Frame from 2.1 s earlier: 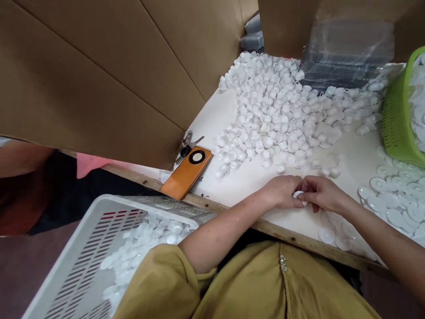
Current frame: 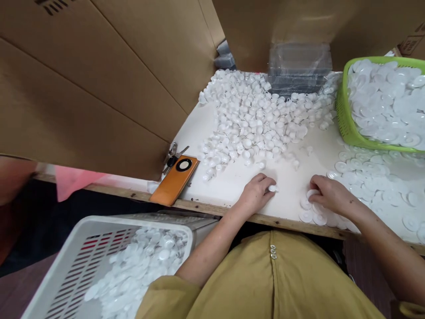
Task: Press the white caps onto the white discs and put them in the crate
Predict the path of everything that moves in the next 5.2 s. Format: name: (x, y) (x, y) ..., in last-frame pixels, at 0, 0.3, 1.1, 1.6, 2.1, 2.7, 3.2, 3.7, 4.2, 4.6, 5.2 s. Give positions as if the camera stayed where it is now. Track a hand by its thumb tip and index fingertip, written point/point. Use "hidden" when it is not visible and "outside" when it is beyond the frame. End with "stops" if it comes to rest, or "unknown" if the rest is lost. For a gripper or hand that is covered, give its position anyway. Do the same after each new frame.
white plastic disc: (313, 194) (276, 189) (274, 187) (249, 195) hidden hidden hidden hidden hidden hidden hidden
white plastic disc: hidden hidden hidden hidden hidden (340, 187) (277, 184) (276, 184) (267, 188) hidden hidden
small white cap: hidden hidden hidden hidden hidden hidden hidden hidden hidden (307, 150) (275, 183)
left hand: (273, 193)/(276, 186) (275, 191)/(273, 187) (275, 193)/(270, 187) (249, 198)/(240, 200) (136, 261)/(126, 268) (276, 187)/(281, 180) (279, 189)/(275, 185) (278, 189)/(274, 184) (271, 194)/(266, 190) unknown
right hand: (312, 196)/(312, 192) (274, 186)/(280, 186) (271, 186)/(277, 183) (290, 177)/(292, 177) (285, 180)/(281, 176) (328, 177)/(333, 176) (273, 183)/(279, 182) (272, 185)/(279, 181) (265, 189)/(273, 187) (308, 154)/(304, 148) (320, 194)/(316, 186)

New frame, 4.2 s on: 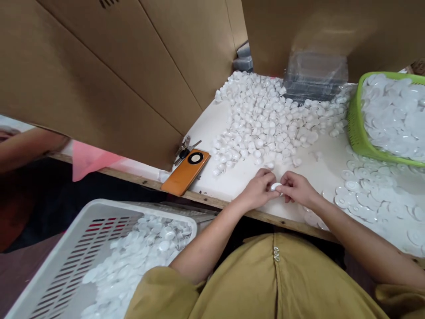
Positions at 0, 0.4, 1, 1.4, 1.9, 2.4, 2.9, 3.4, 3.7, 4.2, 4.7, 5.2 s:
small white cap: hidden (316, 155) (284, 184) (282, 187) hidden hidden hidden hidden hidden hidden hidden hidden
white plastic disc: hidden hidden (326, 196) (322, 192) (282, 187) (281, 186) (277, 203) hidden hidden hidden hidden hidden
small white cap: hidden hidden hidden hidden hidden hidden hidden (271, 165) (263, 169) hidden hidden hidden
white plastic disc: hidden hidden hidden hidden hidden hidden hidden hidden (303, 179) (283, 187) (281, 186) (273, 191)
right hand: (274, 188)/(281, 187) (316, 159)/(313, 152) (326, 199)/(323, 190) (319, 189)/(322, 188) (278, 186)/(287, 185) (279, 186)/(285, 183) (287, 191)/(292, 190) (345, 172)/(342, 172) (304, 178)/(303, 179) (280, 186)/(287, 186) (279, 186)/(284, 183) (278, 188)/(282, 188)

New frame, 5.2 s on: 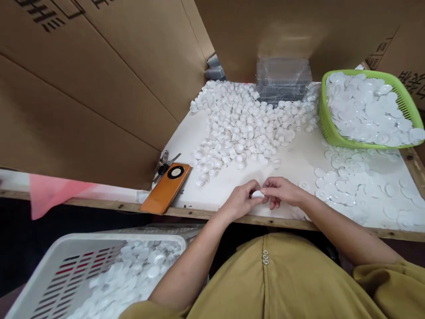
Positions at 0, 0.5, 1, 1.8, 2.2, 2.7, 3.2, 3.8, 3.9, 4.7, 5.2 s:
small white cap: hidden hidden hidden hidden hidden hidden (274, 164) (267, 185) (267, 186) hidden hidden
white plastic disc: hidden hidden hidden hidden hidden hidden hidden (300, 177) (300, 179) (266, 187) (261, 190)
right hand: (262, 190)/(266, 190) (323, 164)/(321, 158) (308, 171)/(304, 169) (261, 190)/(268, 188) (261, 193)/(269, 190) (260, 193)/(266, 191) (273, 164)/(275, 164) (300, 178)/(300, 172) (300, 179)/(302, 174) (263, 188)/(270, 185) (259, 192)/(266, 190)

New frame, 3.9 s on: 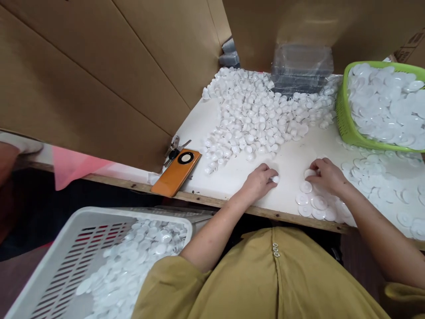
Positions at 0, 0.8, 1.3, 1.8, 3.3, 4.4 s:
white plastic disc: (309, 175) (274, 180) (270, 181) hidden hidden hidden
left hand: (274, 184)/(278, 177) (277, 188)/(274, 181) (276, 189)/(275, 183) (143, 245)/(138, 245) (272, 183)/(268, 180) (272, 184)/(265, 183)
right hand: (310, 175)/(313, 170) (271, 181)/(279, 178) (267, 183)/(274, 183) (324, 161)/(322, 159) (266, 178)/(272, 176) (266, 179)/(272, 178)

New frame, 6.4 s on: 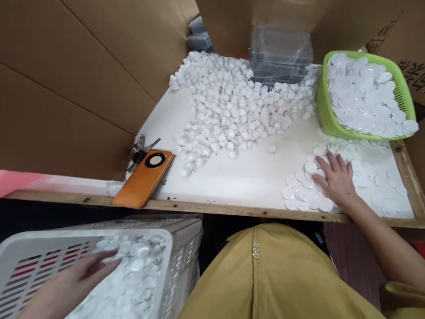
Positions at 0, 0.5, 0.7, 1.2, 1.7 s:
small white cap: (272, 149) (272, 149) (275, 151) (279, 155) (283, 159)
left hand: (128, 251)/(125, 252) (257, 169)/(259, 159) (273, 157)/(277, 146) (270, 161)/(274, 149) (282, 164)/(284, 156)
right hand: (315, 176)/(317, 158) (293, 188)/(287, 176) (297, 179)/(297, 165) (295, 171)/(295, 167) (304, 157)/(305, 159)

